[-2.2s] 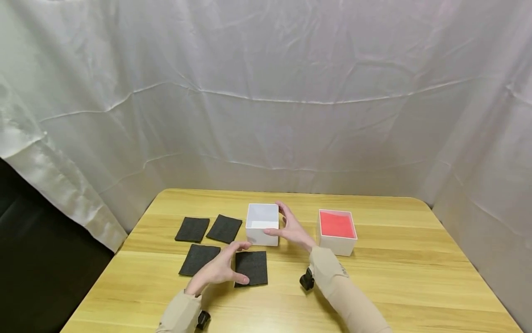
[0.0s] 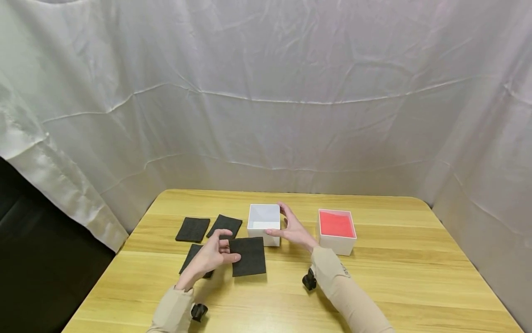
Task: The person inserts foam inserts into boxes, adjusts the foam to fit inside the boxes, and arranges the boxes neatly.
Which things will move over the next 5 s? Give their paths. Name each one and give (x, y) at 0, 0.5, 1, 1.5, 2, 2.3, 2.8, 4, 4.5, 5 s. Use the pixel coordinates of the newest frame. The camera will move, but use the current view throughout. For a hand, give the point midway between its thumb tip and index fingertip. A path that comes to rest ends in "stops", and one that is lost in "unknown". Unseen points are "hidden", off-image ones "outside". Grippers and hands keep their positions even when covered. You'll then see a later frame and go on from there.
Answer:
black foam square: (248, 256) (247, 237) (251, 224) (254, 215) (258, 210) (261, 210) (264, 213) stops
left hand: (237, 245) (236, 230) (240, 218) (244, 205) (248, 198) (252, 198) (256, 202) (260, 209) (268, 214) (269, 216)

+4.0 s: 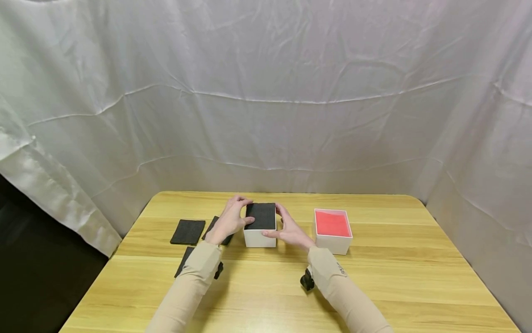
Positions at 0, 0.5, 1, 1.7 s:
left hand: (255, 210) (264, 215) (265, 217) (269, 221)

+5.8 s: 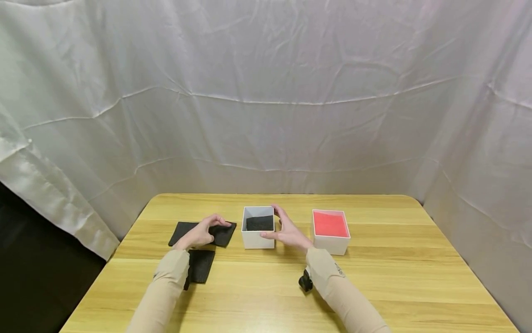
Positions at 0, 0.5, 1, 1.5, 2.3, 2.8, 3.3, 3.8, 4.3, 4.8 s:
black foam square: (221, 234) (223, 234) (223, 234) (224, 234) (221, 232) (220, 233) (220, 227) (223, 217) (230, 212) (243, 212)
left hand: (218, 232) (220, 233) (222, 234) (221, 233) (221, 230) (221, 227) (220, 217) (216, 209) (223, 205) (238, 203)

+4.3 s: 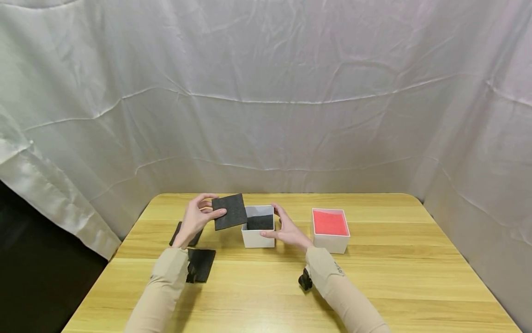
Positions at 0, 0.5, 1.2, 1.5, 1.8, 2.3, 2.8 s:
black foam square: (229, 212) (243, 211) (254, 213) (256, 214) stops
left hand: (223, 205) (238, 203) (248, 203) (250, 204) (251, 205) stops

